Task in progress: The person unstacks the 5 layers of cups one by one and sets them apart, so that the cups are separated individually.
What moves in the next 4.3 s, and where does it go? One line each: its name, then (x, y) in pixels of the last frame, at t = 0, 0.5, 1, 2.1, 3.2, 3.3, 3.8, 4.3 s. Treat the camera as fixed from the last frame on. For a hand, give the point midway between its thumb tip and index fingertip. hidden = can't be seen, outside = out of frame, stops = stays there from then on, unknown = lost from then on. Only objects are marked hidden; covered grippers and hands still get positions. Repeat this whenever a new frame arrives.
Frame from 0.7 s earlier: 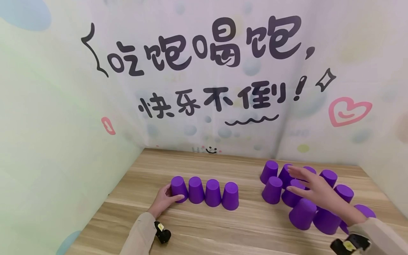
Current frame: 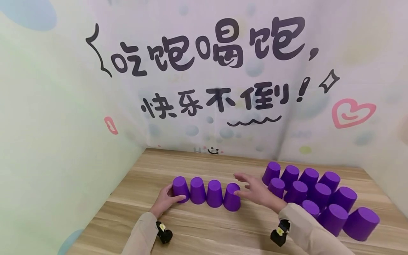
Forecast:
purple plastic cup: (232, 197) (233, 197) (234, 193) (282, 199) (282, 211) stops
right hand: (233, 183) (229, 190) (232, 185) (279, 190) (279, 205) (279, 205) stops

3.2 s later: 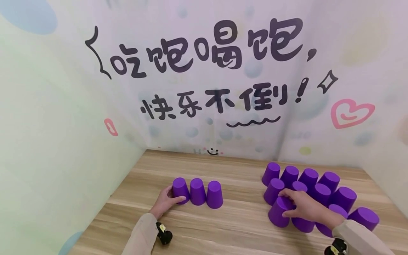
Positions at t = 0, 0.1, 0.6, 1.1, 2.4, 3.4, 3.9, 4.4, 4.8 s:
purple plastic cup: (281, 212) (281, 212) (282, 211) (281, 212) (271, 212) stops
purple plastic cup: (215, 194) (215, 194) (215, 194) (215, 194) (215, 194) (215, 194) (229, 177) (248, 165) (248, 171)
right hand: (278, 205) (278, 205) (279, 203) (278, 202) (244, 174) (210, 187) (226, 169) (245, 157) (245, 162)

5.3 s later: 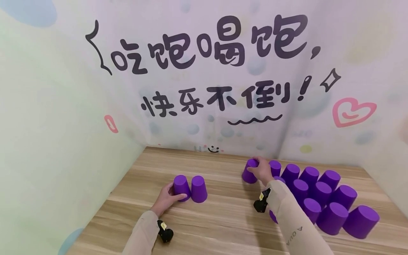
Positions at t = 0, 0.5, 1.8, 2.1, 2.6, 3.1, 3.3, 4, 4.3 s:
right hand: (250, 163) (251, 164) (255, 163) (256, 158) (245, 141) (208, 158) (198, 171) (196, 182) (201, 181)

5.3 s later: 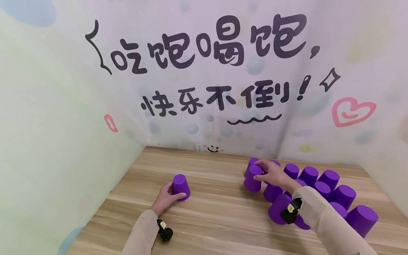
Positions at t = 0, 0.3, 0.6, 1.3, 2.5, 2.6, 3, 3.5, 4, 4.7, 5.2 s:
purple plastic cup: (254, 178) (254, 185) stops
purple plastic cup: (181, 187) (181, 187) (181, 187) (181, 187) (195, 189) (202, 189) (234, 192) (254, 203) (257, 204) stops
right hand: (253, 170) (254, 177) stops

